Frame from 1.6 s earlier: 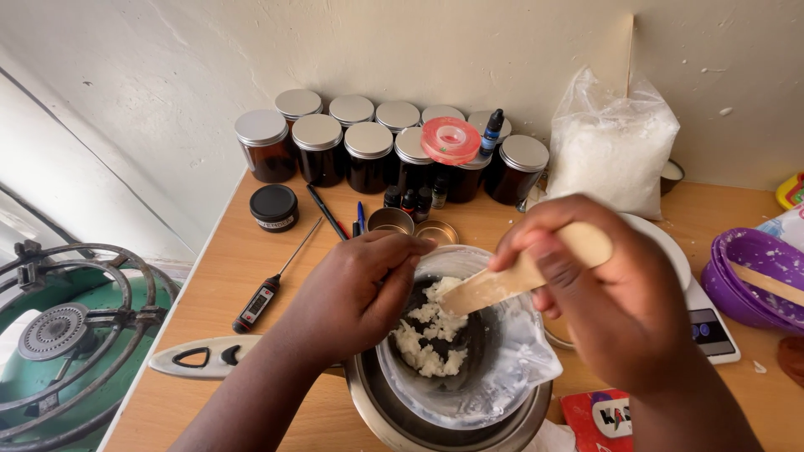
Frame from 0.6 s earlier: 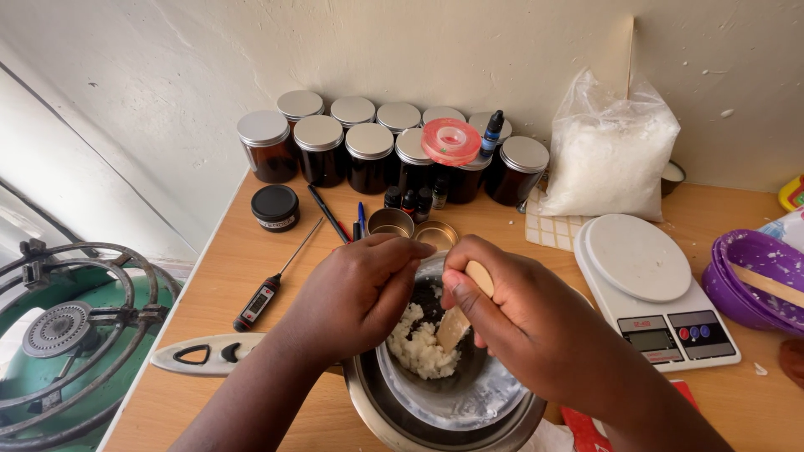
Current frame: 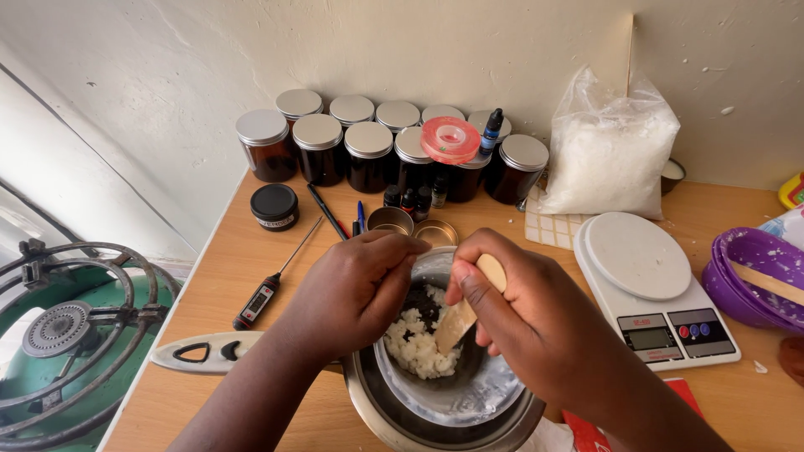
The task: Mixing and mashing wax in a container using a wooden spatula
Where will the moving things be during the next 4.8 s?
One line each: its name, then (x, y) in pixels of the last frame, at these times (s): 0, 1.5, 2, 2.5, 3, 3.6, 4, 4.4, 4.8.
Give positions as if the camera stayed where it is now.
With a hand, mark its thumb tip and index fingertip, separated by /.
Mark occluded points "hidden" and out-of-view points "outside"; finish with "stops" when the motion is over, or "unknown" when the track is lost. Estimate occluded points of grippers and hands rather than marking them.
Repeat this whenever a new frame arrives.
wooden spatula: (467, 305) (485, 293) (484, 285) (445, 296) (450, 312) (481, 277) (452, 287) (470, 318) (502, 288)
left hand: (407, 263)/(427, 252) (413, 262)/(429, 259) (410, 256)/(424, 256) (417, 261)/(411, 279) (410, 260)/(422, 266) (410, 258)/(422, 262) (408, 262)/(411, 276) (412, 267)/(421, 271) (413, 268)/(425, 266)
right hand: (459, 268)/(457, 298) (468, 289)/(463, 290) (490, 263)/(467, 273) (418, 290)/(415, 300) (435, 291)/(440, 317) (465, 262)/(462, 279) (441, 280)/(428, 287) (457, 299)/(463, 321) (499, 277)/(478, 291)

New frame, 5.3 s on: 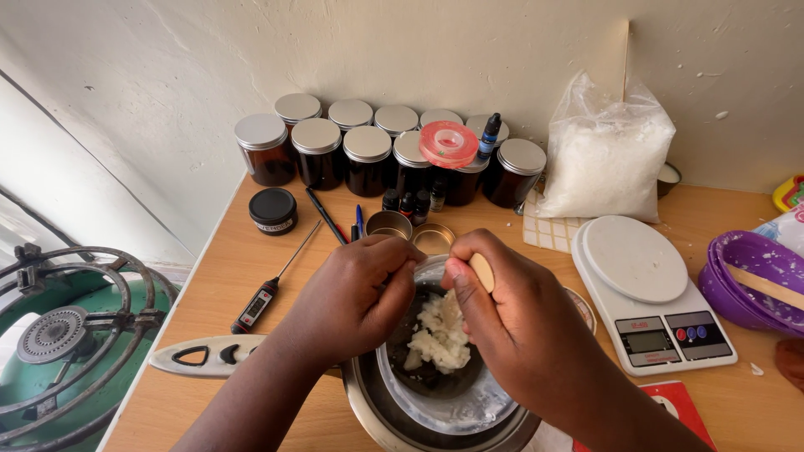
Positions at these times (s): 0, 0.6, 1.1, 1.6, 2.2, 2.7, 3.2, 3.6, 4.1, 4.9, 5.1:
wooden spatula: (469, 289) (472, 338) (496, 296) (469, 315) (474, 300) (464, 328) (454, 313) (438, 317) (479, 316) (456, 330) (503, 300)
right hand: (452, 272)/(456, 282) (442, 340)/(448, 347) (472, 303)/(465, 294) (451, 302)/(462, 317) (453, 283)/(460, 301) (445, 312)/(456, 332) (432, 317)/(429, 319) (428, 304)/(421, 319) (459, 314)/(473, 326) (438, 320)/(449, 336) (491, 280)/(484, 305)

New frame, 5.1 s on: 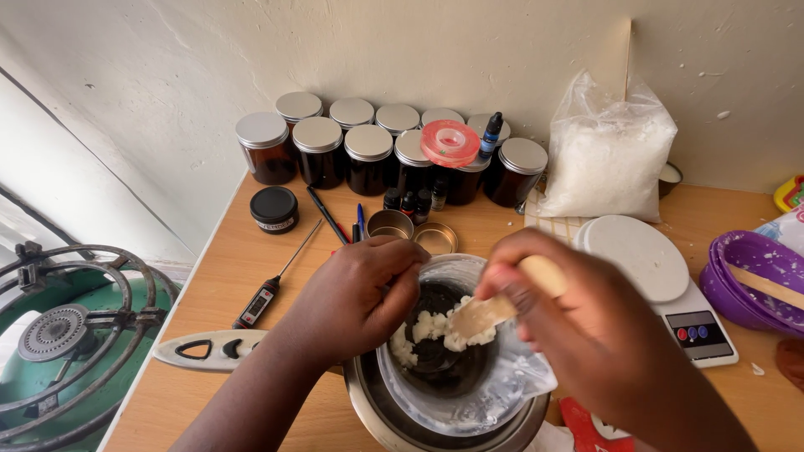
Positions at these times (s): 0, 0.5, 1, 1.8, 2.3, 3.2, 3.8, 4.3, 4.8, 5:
wooden spatula: (505, 301) (509, 311) (470, 301) (498, 311) (449, 328) (461, 332) (463, 302) (471, 304) (449, 327) (477, 308)
right hand: (494, 281)/(486, 306) (496, 278)/(495, 317) (449, 302)/(443, 302) (481, 297)/(482, 310) (443, 305)/(439, 327) (444, 321)/(454, 339) (455, 287)/(448, 294) (462, 278)/(457, 294) (440, 307)/(442, 328) (457, 297)/(465, 313)

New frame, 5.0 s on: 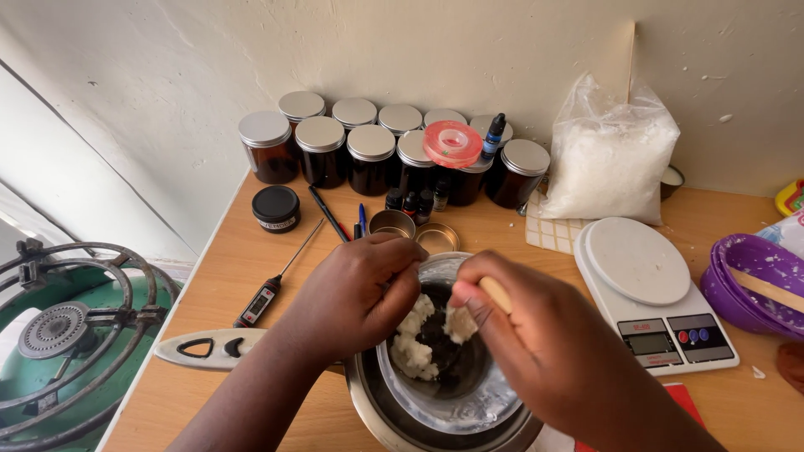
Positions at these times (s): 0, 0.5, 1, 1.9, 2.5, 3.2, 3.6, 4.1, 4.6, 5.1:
wooden spatula: (480, 306) (458, 314) (481, 319) (451, 314) (473, 294) (500, 298) (462, 329) (486, 317) (492, 304) (461, 303)
left hand: (416, 272)/(421, 274) (415, 279)/(411, 289) (416, 274)/(423, 277) (417, 273)/(412, 287) (420, 274)/(426, 280) (415, 268)/(422, 273) (413, 266)/(415, 275) (418, 269)/(415, 283) (418, 271)/(417, 283) (422, 272)/(406, 290)
right hand: (460, 295)/(468, 312) (459, 287)/(448, 303) (486, 287)/(466, 308) (445, 298)/(435, 313) (457, 291)/(458, 302) (497, 266)/(487, 288) (458, 299)/(449, 319) (467, 312)/(465, 317) (469, 315)/(442, 303) (437, 293)/(438, 306)

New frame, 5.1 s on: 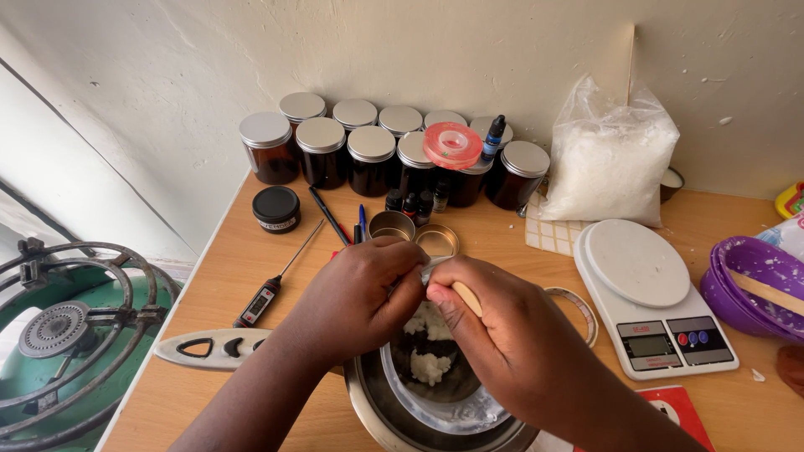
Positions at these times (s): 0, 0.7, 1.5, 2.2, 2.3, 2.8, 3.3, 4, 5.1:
wooden spatula: (459, 304) (464, 314) (469, 308) (460, 318) (453, 315) (448, 326) (523, 295) (453, 301) (459, 296)
left hand: (420, 272)/(404, 290) (413, 270)/(413, 280) (412, 271)/(410, 281) (412, 270)/(411, 284) (417, 269)/(398, 291) (411, 268)/(413, 279) (413, 270)/(417, 277) (414, 270)/(402, 288) (406, 265)/(413, 273)
right hand: (435, 293)/(435, 307) (457, 282)/(450, 304) (479, 272)/(451, 274) (461, 293)/(438, 290) (452, 290)/(431, 281) (436, 306)/(437, 332) (519, 261)/(503, 299) (451, 281)/(440, 296) (468, 275)/(448, 286)

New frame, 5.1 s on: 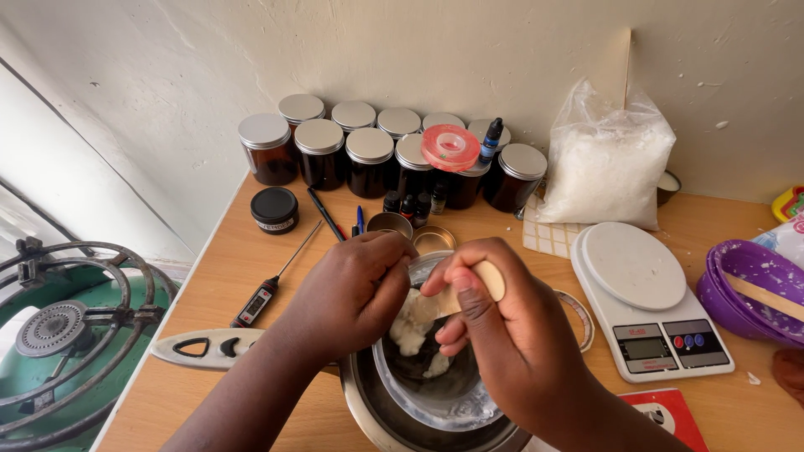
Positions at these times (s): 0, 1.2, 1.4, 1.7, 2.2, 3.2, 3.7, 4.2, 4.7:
wooden spatula: (455, 296) (462, 311) (469, 321) (495, 282) (467, 315) (483, 315) (487, 317) (458, 304) (481, 322)
left hand: (403, 266)/(410, 274) (412, 278)/(415, 287) (410, 275)/(415, 283) (410, 270)/(414, 283) (414, 282)/(414, 290) (413, 281)/(418, 287) (416, 281)/(416, 290) (421, 286)/(410, 299) (416, 279)/(416, 287)
right hand: (464, 276)/(444, 287) (463, 282)/(452, 301) (461, 293)/(462, 314) (493, 259)/(484, 273) (466, 281)/(466, 306) (481, 285)/(472, 310) (477, 299)/(477, 305) (457, 281)/(449, 292) (473, 311)/(473, 320)

